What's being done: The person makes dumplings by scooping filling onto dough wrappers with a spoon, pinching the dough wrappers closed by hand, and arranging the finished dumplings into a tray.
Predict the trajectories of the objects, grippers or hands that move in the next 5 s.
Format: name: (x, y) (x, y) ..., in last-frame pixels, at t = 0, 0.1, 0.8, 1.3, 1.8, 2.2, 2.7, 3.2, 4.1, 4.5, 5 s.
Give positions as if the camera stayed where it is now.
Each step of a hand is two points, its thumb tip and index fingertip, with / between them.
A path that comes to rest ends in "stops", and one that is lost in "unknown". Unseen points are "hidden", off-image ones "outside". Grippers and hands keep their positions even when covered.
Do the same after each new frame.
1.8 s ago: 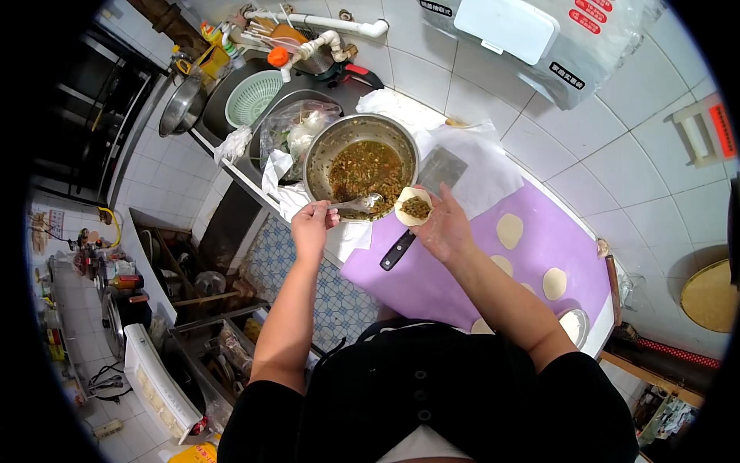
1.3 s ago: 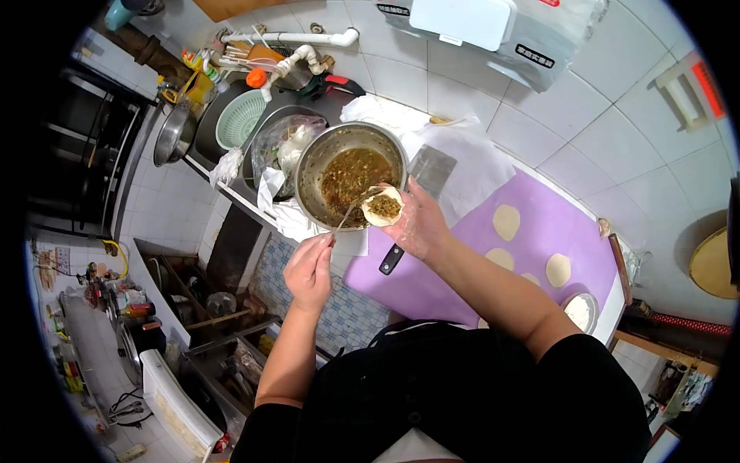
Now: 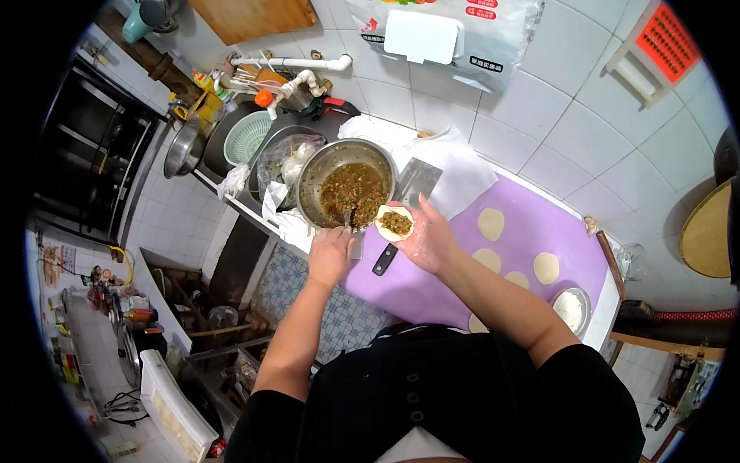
dumpling wrapper with filling: (394, 222) (397, 226) (373, 307) (347, 359) (345, 382) (413, 389) (548, 383) (558, 401) (553, 401) (563, 400) (559, 397)
left hand: (350, 240)/(348, 229) (353, 243)/(350, 228) (367, 333)/(354, 317) (342, 366)/(337, 364) (356, 387)/(338, 335) (422, 402)/(416, 377) (551, 388)/(546, 366) (564, 404)/(558, 384) (559, 402)/(559, 379) (573, 401)/(571, 377) (558, 399)/(561, 380)
right hand: (420, 194)/(388, 203) (422, 198)/(390, 208) (394, 266)/(358, 288) (353, 341)/(329, 343) (354, 407)/(338, 368) (440, 398)/(440, 376) (565, 384)/(568, 377) (575, 391)/(579, 390) (564, 395)/(572, 393) (575, 389)/(582, 387) (568, 392)/(574, 391)

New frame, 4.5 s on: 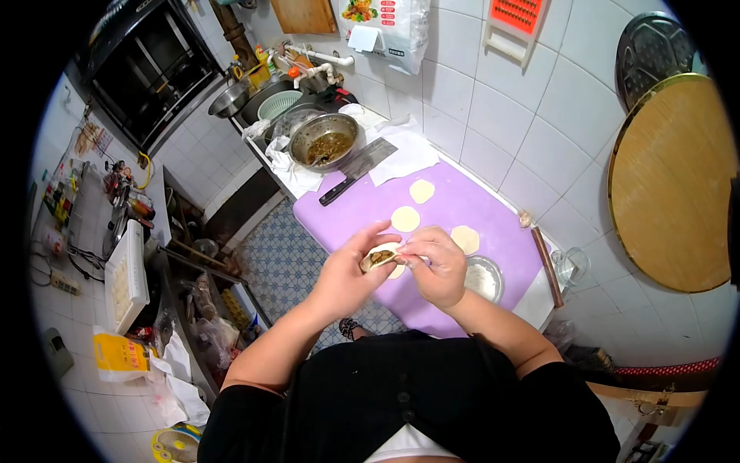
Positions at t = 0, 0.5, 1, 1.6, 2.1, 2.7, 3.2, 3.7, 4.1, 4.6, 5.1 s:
dumpling wrapper with filling: (382, 257) (382, 259) (378, 261) (374, 263) (375, 262) (377, 279) (373, 276) (374, 267) (371, 267) (379, 269) (388, 279)
left hand: (393, 265)/(392, 234) (386, 270)/(387, 242) (378, 269)/(388, 248) (376, 272)/(380, 249) (377, 279)/(376, 242) (381, 283)/(388, 251) (381, 283)/(383, 250) (353, 270)/(381, 241) (352, 268)/(375, 240) (361, 276)/(377, 244) (370, 276)/(394, 247)
right hand: (401, 257)/(403, 250) (392, 259)/(393, 250) (382, 267)/(383, 257) (380, 268)/(378, 259) (371, 265)/(369, 257) (373, 278)/(365, 263) (368, 285)/(367, 263) (374, 273)/(372, 261) (376, 272)/(376, 263) (385, 274)/(387, 266) (398, 275)/(399, 271)

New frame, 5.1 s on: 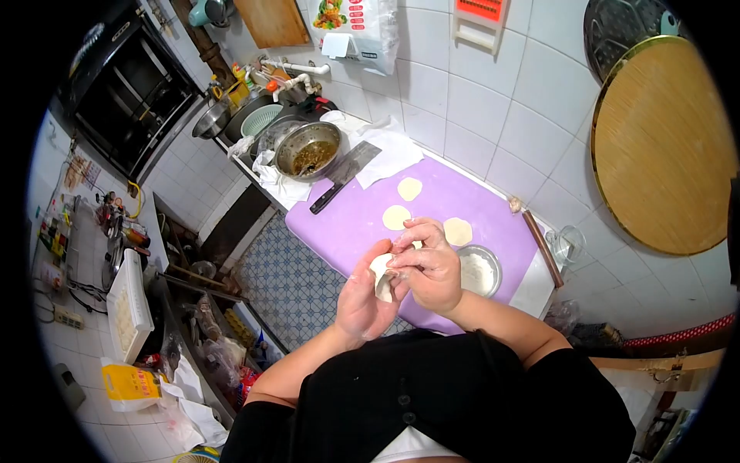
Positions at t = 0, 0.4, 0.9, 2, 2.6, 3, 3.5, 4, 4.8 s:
dumpling wrapper with filling: (383, 274) (388, 273) (378, 280) hidden (372, 279) (405, 267) (476, 274) (485, 263) (331, 244)
left hand: (364, 273)/(385, 242) (371, 265)/(391, 240) (355, 253)/(394, 250) (337, 250)/(380, 250) (356, 260)/(373, 238) (390, 254)/(407, 242) (475, 278)/(476, 269) (487, 262)/(487, 263) (337, 262)/(324, 227)
right hand: (392, 269)/(392, 264) (397, 269)/(397, 259) (384, 285)/(376, 275) (365, 304)/(356, 295) (377, 270)/(369, 262) (414, 260)/(406, 240) (522, 263)/(518, 257) (520, 253)/(502, 245) (358, 212)/(321, 207)

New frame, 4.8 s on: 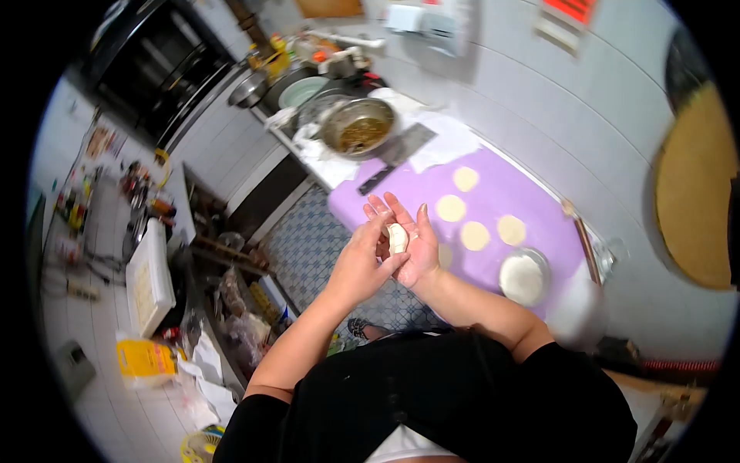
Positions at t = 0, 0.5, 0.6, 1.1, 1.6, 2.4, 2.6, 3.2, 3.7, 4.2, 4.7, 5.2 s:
dumpling wrapper with filling: (397, 238) (201, 271) (188, 281) (140, 300) (127, 280) stops
left hand: (402, 259)/(391, 219) (202, 282)/(195, 261) (188, 289)/(180, 271) (141, 300)/(138, 292) (128, 281)/(125, 277) (133, 276)/(134, 272) (131, 272)/(132, 271) (140, 265)/(140, 265) (140, 262)/(139, 264) (129, 274)/(128, 275) (139, 285)/(138, 285) (147, 269)/(146, 270)
right hand: (429, 205)/(385, 194) (196, 246)/(185, 267) (183, 257)/(177, 279) (145, 273)/(147, 286) (136, 251)/(136, 251) (146, 254)/(144, 255) (148, 256)/(144, 257) (151, 259)/(149, 259) (150, 256)/(148, 258) (147, 250)/(147, 251) (150, 250)/(150, 251) (145, 258)/(146, 260)

